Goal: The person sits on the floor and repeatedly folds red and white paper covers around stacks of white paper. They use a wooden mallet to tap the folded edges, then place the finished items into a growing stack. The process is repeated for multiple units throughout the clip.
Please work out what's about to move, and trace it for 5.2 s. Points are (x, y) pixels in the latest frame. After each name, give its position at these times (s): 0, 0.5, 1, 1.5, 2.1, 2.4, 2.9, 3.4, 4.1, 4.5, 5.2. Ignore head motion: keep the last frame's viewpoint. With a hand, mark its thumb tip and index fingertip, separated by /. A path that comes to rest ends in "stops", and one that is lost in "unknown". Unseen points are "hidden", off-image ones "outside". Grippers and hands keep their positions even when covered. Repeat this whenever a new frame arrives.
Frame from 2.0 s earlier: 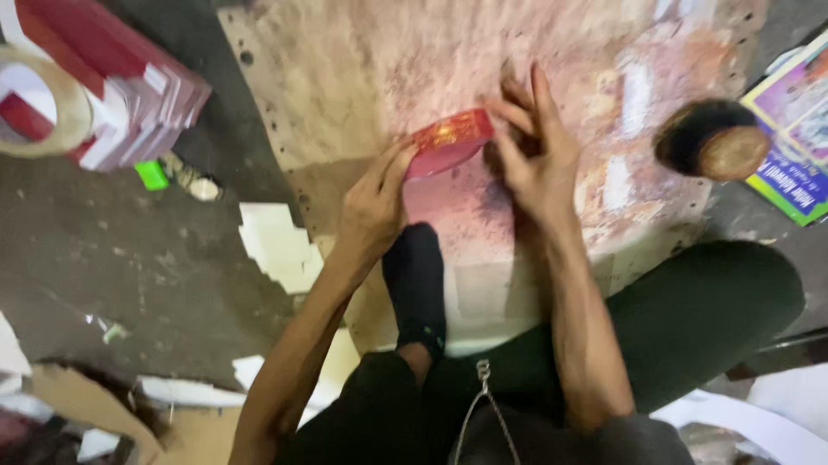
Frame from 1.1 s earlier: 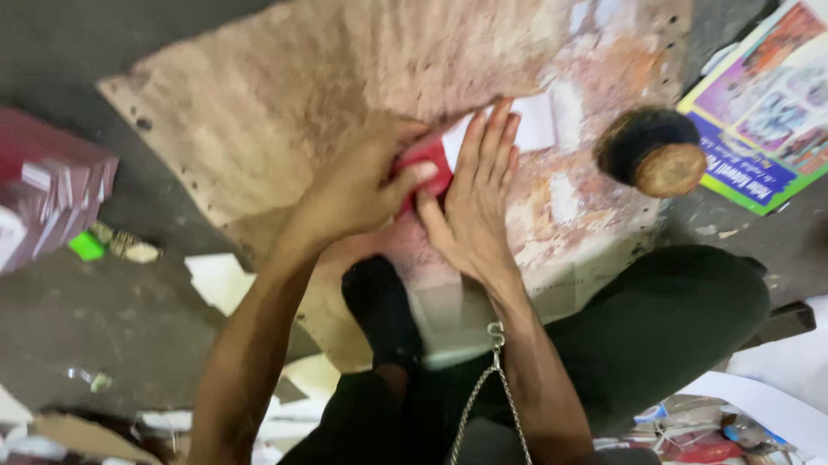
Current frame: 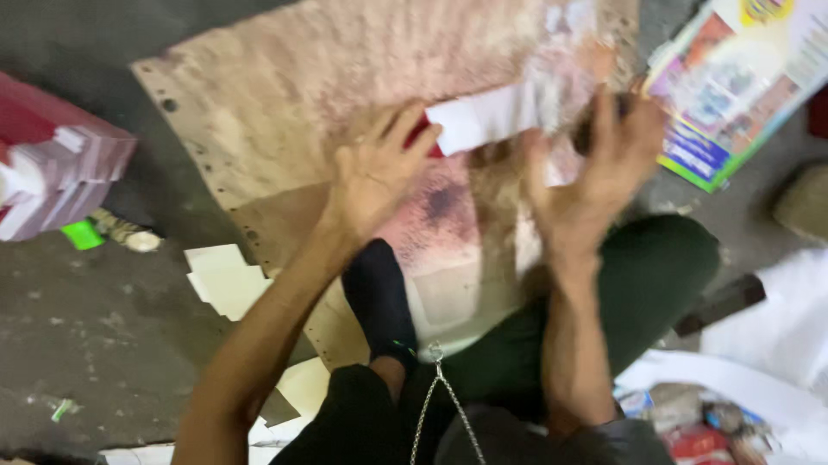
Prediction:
wooden mallet with dark head: (613, 127) (769, 66) (610, 136) (450, 143) (538, 115) (488, 150) (473, 158) (531, 162) (529, 133) (507, 131) (541, 136)
stack of red and white paper covers: (472, 120) (462, 121) (465, 129) (446, 116) (460, 136) (459, 132) (451, 133) (448, 128) (462, 141) (449, 127) (459, 111)
left hand: (425, 172)/(434, 135) (433, 167)/(425, 132) (415, 161)/(415, 103) (426, 163)/(393, 96) (433, 164)/(393, 105) (430, 165)/(392, 102) (432, 165)/(387, 100) (427, 168)/(388, 107) (432, 174)/(400, 112) (427, 163)/(389, 102) (431, 157)/(419, 121)
right hand: (521, 150)/(593, 94) (753, 102)/(786, 101) (582, 126)/(623, 91) (440, 156)/(468, 107) (517, 134)/(543, 89) (476, 166)/(497, 109) (461, 141)/(490, 102) (506, 163)/(524, 115) (497, 138)/(526, 99) (502, 131)/(551, 87) (528, 143)/(572, 119)

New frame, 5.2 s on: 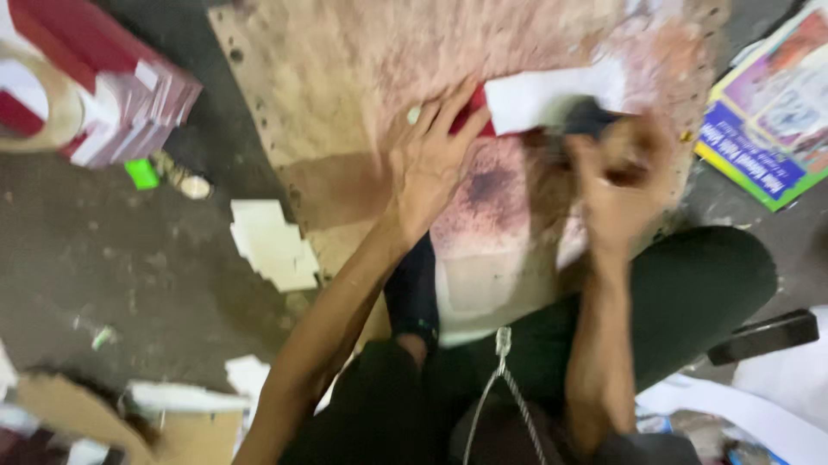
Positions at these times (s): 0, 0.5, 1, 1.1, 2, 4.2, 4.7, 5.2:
wooden mallet with dark head: (608, 139) (772, 124) stops
stack of red and white paper covers: (528, 103) (523, 121) (525, 127) (521, 118) (569, 109) hidden outside outside
small bundle of red and white paper covers: hidden hidden (319, 88) (297, 82) (289, 99) (289, 99) (304, 80) (308, 99)
left hand: (490, 147)/(484, 108) (460, 124)/(481, 83) (333, 87)/(294, 36) (308, 88)/(267, 39) (505, 121)/(511, 97) unknown
right hand: (593, 145)/(645, 126) (542, 139)/(595, 92) (511, 168)/(576, 83) (514, 170)/(572, 83) (574, 150)/(640, 92) unknown

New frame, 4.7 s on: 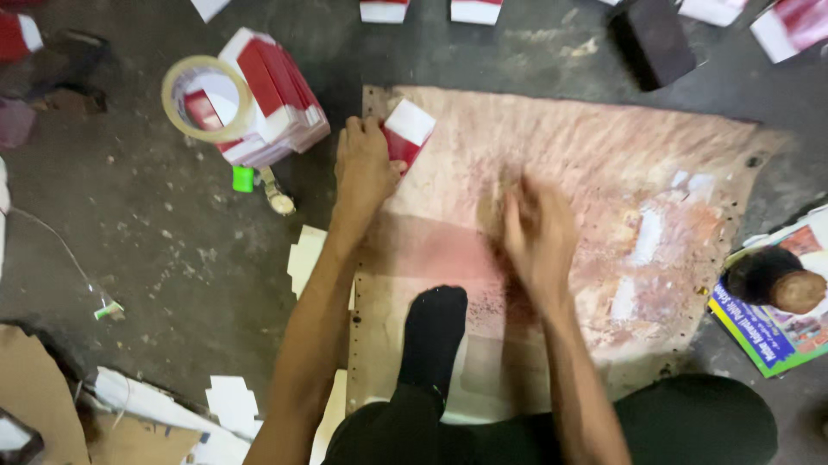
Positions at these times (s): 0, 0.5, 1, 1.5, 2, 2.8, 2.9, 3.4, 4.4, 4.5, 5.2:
small bundle of red and white paper covers: (404, 139) (406, 154) (403, 60) (433, 48) (397, 81) stops
stack of unfolded red and white paper covers: hidden hidden hidden hidden (298, 71) (513, 242) (515, 252) (509, 293) (506, 303) (512, 300) (517, 297)
roll of clear tape: (207, 98) (207, 98) (207, 98) (207, 98) (236, 93) (281, 112) stops
left hand: (407, 167)/(384, 125) (403, 163)/(401, 126) (407, 88)/(396, 44) (421, 97)/(403, 42) (207, 85)/(180, 67) (454, 235)/(450, 210) (500, 261)/(497, 243) (497, 293)/(508, 268) (496, 309)/(500, 289) (500, 315)/(502, 298) (513, 315)/(504, 283)
right hand: (517, 203)/(527, 182) (505, 261)/(515, 246) (508, 262)/(518, 246) (512, 255)/(530, 239) (287, 58)/(316, 39) (529, 258)/(554, 227) (524, 274)/(554, 249) (498, 292)/(548, 266) (516, 321)/(517, 309) (531, 322)/(532, 315) (536, 318)/(539, 315)

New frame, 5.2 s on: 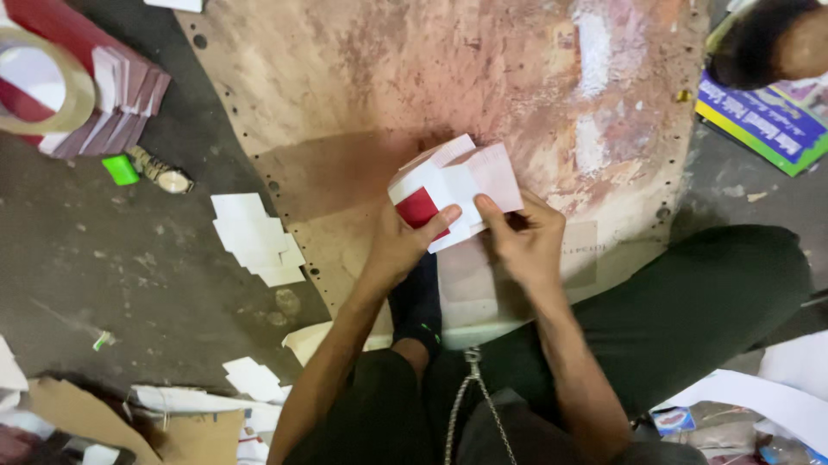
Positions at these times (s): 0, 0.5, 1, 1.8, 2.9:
stack of unfolded red and white paper covers: (453, 191) (475, 190) (491, 188) (496, 176) (484, 181)
left hand: (451, 213)/(437, 179) (456, 217)/(449, 196) (471, 208)/(466, 180) (476, 203)/(457, 160) (449, 230)/(475, 206)
right hand: (480, 208)/(484, 203) (489, 203)/(499, 197) (493, 204)/(523, 189) (494, 195)/(526, 170) (487, 178)/(539, 134)

